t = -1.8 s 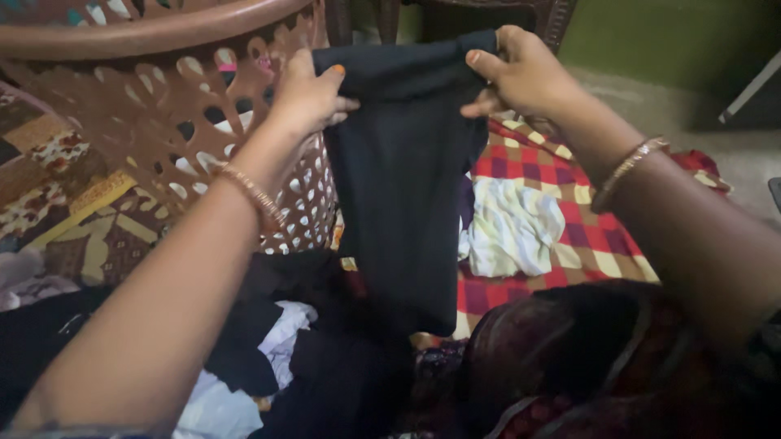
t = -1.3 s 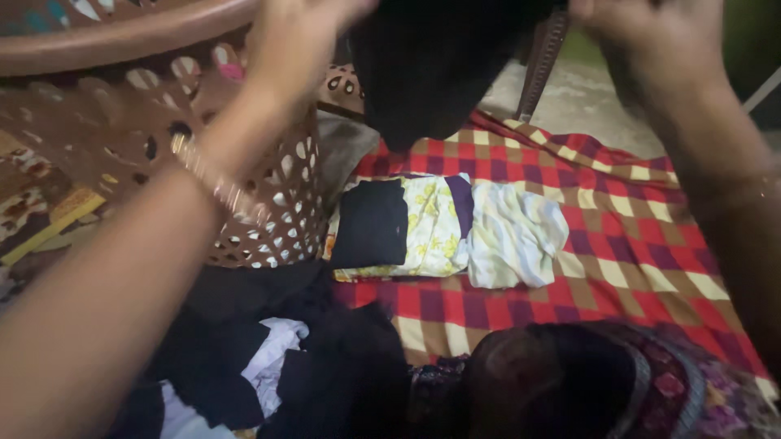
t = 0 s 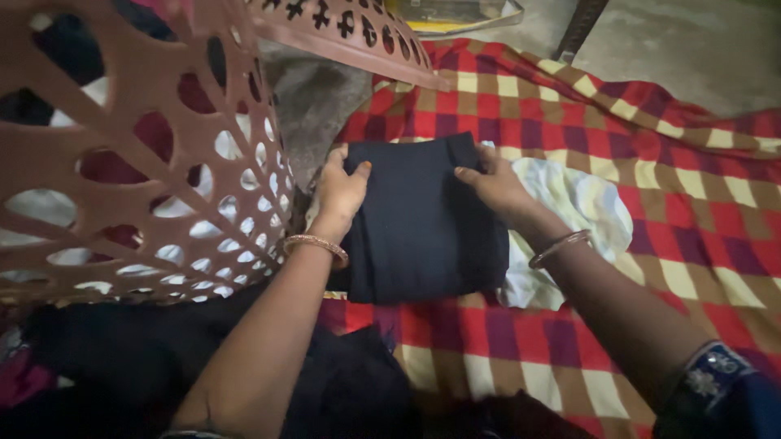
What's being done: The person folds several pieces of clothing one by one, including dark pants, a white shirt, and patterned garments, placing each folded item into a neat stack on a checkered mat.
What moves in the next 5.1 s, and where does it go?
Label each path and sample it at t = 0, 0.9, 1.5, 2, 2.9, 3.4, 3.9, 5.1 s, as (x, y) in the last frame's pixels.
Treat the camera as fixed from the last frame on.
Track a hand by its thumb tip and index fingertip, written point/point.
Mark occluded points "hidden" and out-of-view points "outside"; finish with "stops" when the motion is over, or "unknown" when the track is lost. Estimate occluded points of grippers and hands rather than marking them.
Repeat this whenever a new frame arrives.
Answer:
dark charcoal pants: (421, 219) (420, 221) (479, 186) (446, 220) (465, 204) (493, 220) (505, 215) (503, 246)
left hand: (366, 163)/(352, 152) (415, 244)/(363, 244) (465, 204)/(453, 186) (435, 234)/(389, 228) (461, 229)/(449, 189) (457, 244)/(440, 225) (451, 235)/(423, 197) (295, 388)/(294, 332)
right hand: (459, 171)/(472, 147) (414, 225)/(429, 185) (501, 185)/(518, 148) (457, 249)/(478, 211) (520, 240)/(508, 236) (544, 250)/(572, 230) (459, 230)/(480, 189) (389, 351)/(396, 292)

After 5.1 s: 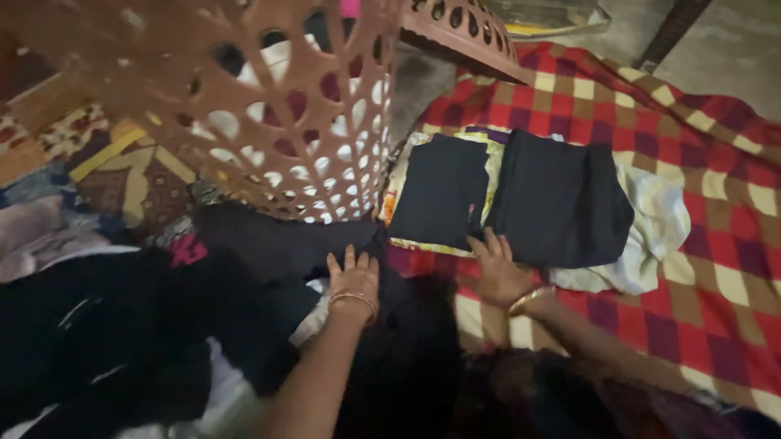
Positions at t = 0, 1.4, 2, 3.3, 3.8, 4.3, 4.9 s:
black leggings with waistband label: (159, 323) (177, 376) (263, 300) (244, 332) (379, 302) (345, 354) (288, 400)
left hand: (371, 300)/(373, 257) (354, 198)/(340, 180) (188, 278)/(187, 269) (209, 166)/(228, 143) (249, 186)/(301, 150) (258, 192)/(302, 179) (240, 254)/(263, 143)
right hand: (455, 283)/(466, 237) (350, 260)/(349, 173) (509, 226)/(510, 186) (401, 289)/(396, 190) (422, 206)/(401, 155) (327, 355)/(300, 366) (375, 300)/(360, 153)

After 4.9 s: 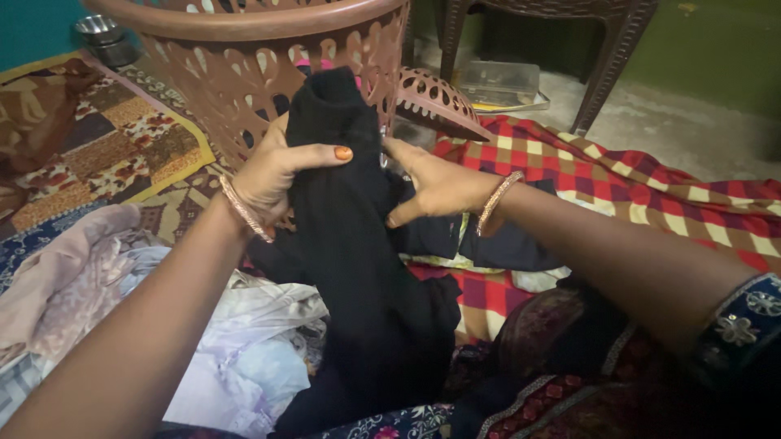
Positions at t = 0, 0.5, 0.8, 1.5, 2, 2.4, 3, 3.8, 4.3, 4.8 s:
black leggings with waistband label: (354, 244) (357, 245) (362, 246) (372, 240) (372, 244) (374, 238) (381, 240) (364, 218) (361, 212) (355, 207)
left hand: (342, 158)/(350, 116) (277, 169)/(280, 134) (244, 156)/(248, 143) (285, 113)/(265, 131) (354, 110)/(304, 100) (335, 103)/(326, 100) (366, 110)/(368, 95) (319, 91)/(310, 50) (279, 69)/(264, 43) (305, 76)/(292, 35)
right hand: (390, 223)/(380, 142) (448, 194)/(425, 170) (468, 161)/(455, 137) (412, 108)/(419, 95) (359, 151)/(364, 73) (357, 136)/(387, 78) (370, 157)/(382, 125) (389, 166)/(388, 120) (395, 265)/(406, 238) (391, 247)/(396, 238)

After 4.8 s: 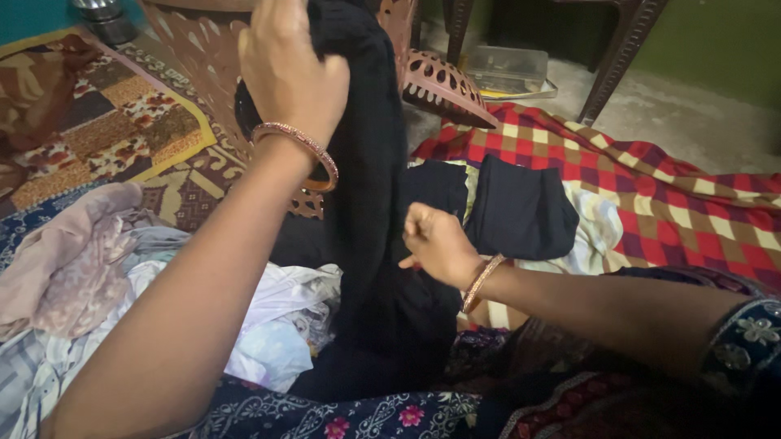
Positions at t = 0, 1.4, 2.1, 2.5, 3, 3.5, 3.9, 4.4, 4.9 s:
black leggings with waistband label: (366, 195) (318, 188) (308, 173) (391, 177) (402, 162) (374, 131) (371, 127) (353, 136) (335, 128)
left hand: (318, 56)/(306, 10) (211, 43)/(199, 4) (149, 21)/outside (352, 102)/(342, 52) (374, 43)/(344, 26) outside/(199, 23) outside/(209, 19) (228, 7)/(213, 16) (149, 15)/(137, 6)
right hand: (401, 238)/(406, 229) (387, 309)/(393, 291) (412, 210)/(416, 200) (422, 85)/(401, 69) (431, 123)/(421, 80) (437, 183)/(437, 160) (456, 155)/(467, 135) (383, 243)/(408, 228) (510, 118)/(510, 103)

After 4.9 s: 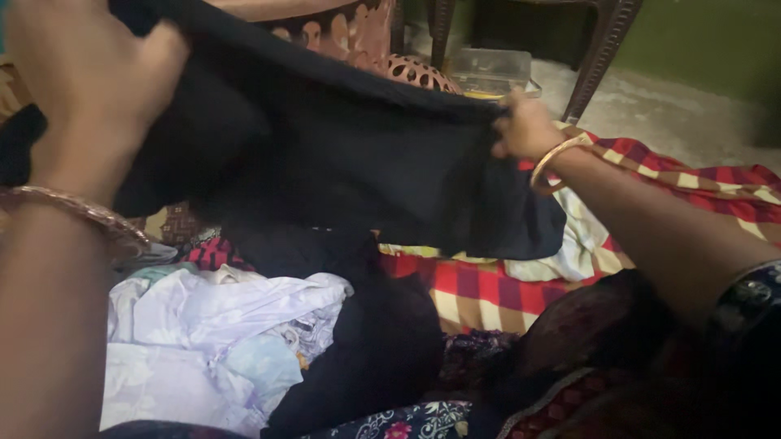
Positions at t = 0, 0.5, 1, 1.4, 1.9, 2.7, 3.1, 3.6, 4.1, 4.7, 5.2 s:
black leggings with waistband label: (323, 146) (353, 213) (420, 268) (418, 266) (429, 251) (408, 282) (406, 289) (436, 271) (481, 207) (476, 216) (466, 234)
left hand: (126, 44)/(113, 36) (262, 255)/(271, 230) (182, 387)/(189, 371) (204, 390)/(201, 367) (388, 318)/(380, 293) (356, 286)/(369, 290) (360, 297)/(355, 283) (419, 242)/(403, 231) (459, 148)/(457, 136) (444, 233)/(436, 219) (395, 283)/(377, 262)
right hand: (498, 125)/(498, 111) (557, 171)/(555, 161) (515, 260)/(532, 243) (509, 231)/(531, 228) (523, 190)/(523, 192) (447, 280)/(436, 260) (452, 289)/(457, 260) (471, 267)/(466, 250) (549, 170)/(551, 157) (487, 254)/(491, 230) (448, 267)/(452, 229)

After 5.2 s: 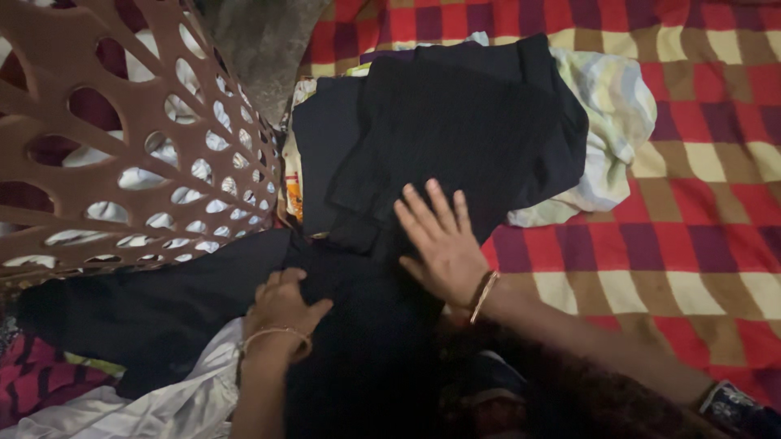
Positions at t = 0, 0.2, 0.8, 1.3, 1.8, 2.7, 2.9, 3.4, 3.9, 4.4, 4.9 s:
black leggings with waistband label: (421, 201) (416, 208) (414, 215) (432, 208) (428, 200) (417, 199) (416, 200) (398, 228) (415, 195) (435, 207) (440, 206)
left hand: (328, 304)/(299, 271) (317, 327)/(280, 288) (336, 301)/(323, 261) (362, 249)/(343, 206) (376, 247)/(331, 217) (383, 255)/(319, 254) (391, 262)/(341, 288) (334, 298)/(331, 284) (440, 249)/(360, 195) (452, 252)/(431, 202) (349, 192)/(347, 196)
right hand: (402, 263)/(395, 206) (391, 296)/(376, 245) (366, 365)/(353, 292) (460, 228)/(413, 239) (499, 241)/(474, 253) (429, 214)/(442, 169) (408, 221)/(403, 174) (404, 222)/(393, 203) (474, 190)/(429, 204) (478, 209)/(474, 185) (479, 156)/(477, 134)

